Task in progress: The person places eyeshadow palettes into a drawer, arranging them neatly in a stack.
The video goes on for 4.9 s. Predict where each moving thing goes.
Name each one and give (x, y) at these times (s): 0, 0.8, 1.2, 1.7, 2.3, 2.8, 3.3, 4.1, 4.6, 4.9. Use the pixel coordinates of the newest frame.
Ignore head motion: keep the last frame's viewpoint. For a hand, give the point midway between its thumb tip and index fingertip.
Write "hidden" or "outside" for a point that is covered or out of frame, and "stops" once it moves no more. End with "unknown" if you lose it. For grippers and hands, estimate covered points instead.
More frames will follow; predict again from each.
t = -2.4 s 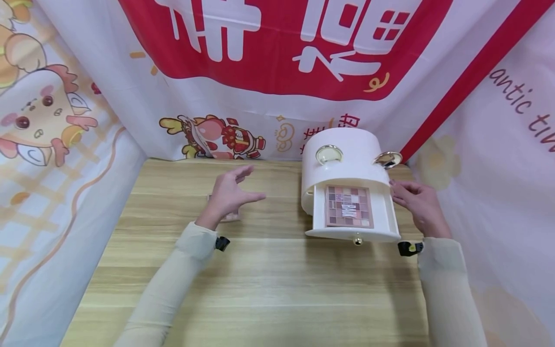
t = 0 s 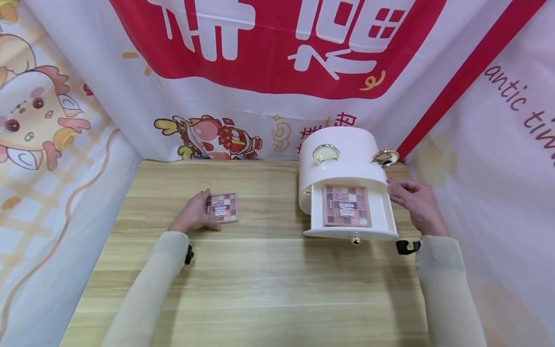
pink eyeshadow palette: (221, 207) (221, 208) (224, 200) (233, 194) (247, 190) (263, 188) (282, 189) (328, 204) (346, 206) (349, 206)
left hand: (212, 207) (208, 205) (210, 198) (217, 191) (229, 189) (243, 188) (260, 188) (307, 197) (324, 199) (329, 199)

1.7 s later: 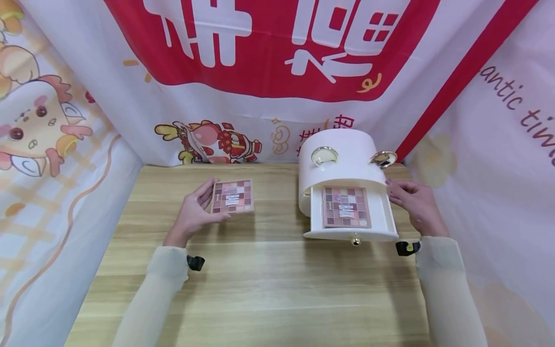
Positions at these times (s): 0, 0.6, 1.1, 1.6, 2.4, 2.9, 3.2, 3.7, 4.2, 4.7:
pink eyeshadow palette: (232, 197) (244, 193) (260, 190) (279, 191) (324, 205) (342, 206) (345, 206) (348, 207) stops
left hand: (217, 195) (228, 192) (242, 190) (259, 191) (306, 199) (322, 200) (327, 200) (332, 200) stops

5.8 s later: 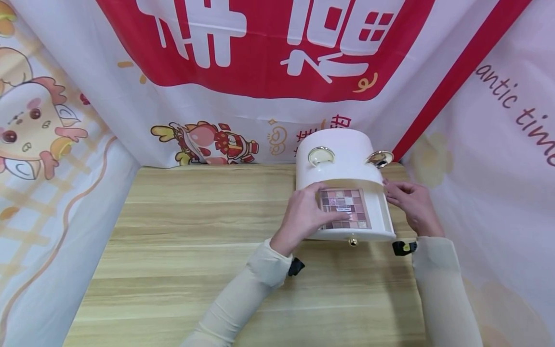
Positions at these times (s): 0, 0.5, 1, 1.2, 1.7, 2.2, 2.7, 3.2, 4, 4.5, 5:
pink eyeshadow palette: (344, 208) (344, 209) (344, 209) (344, 209) (344, 209) (344, 209) (344, 209) (344, 204) (342, 188) hidden hidden
white drawer with gold knob: (349, 217) (349, 217) (349, 217) (349, 217) (349, 217) (349, 217) (349, 217) (349, 212) (346, 198) (343, 194) (342, 195)
left hand: (334, 200) (331, 196) (340, 217) (340, 227) (344, 249) (347, 254) (349, 243) (353, 237) (348, 212) (347, 199) (344, 193)

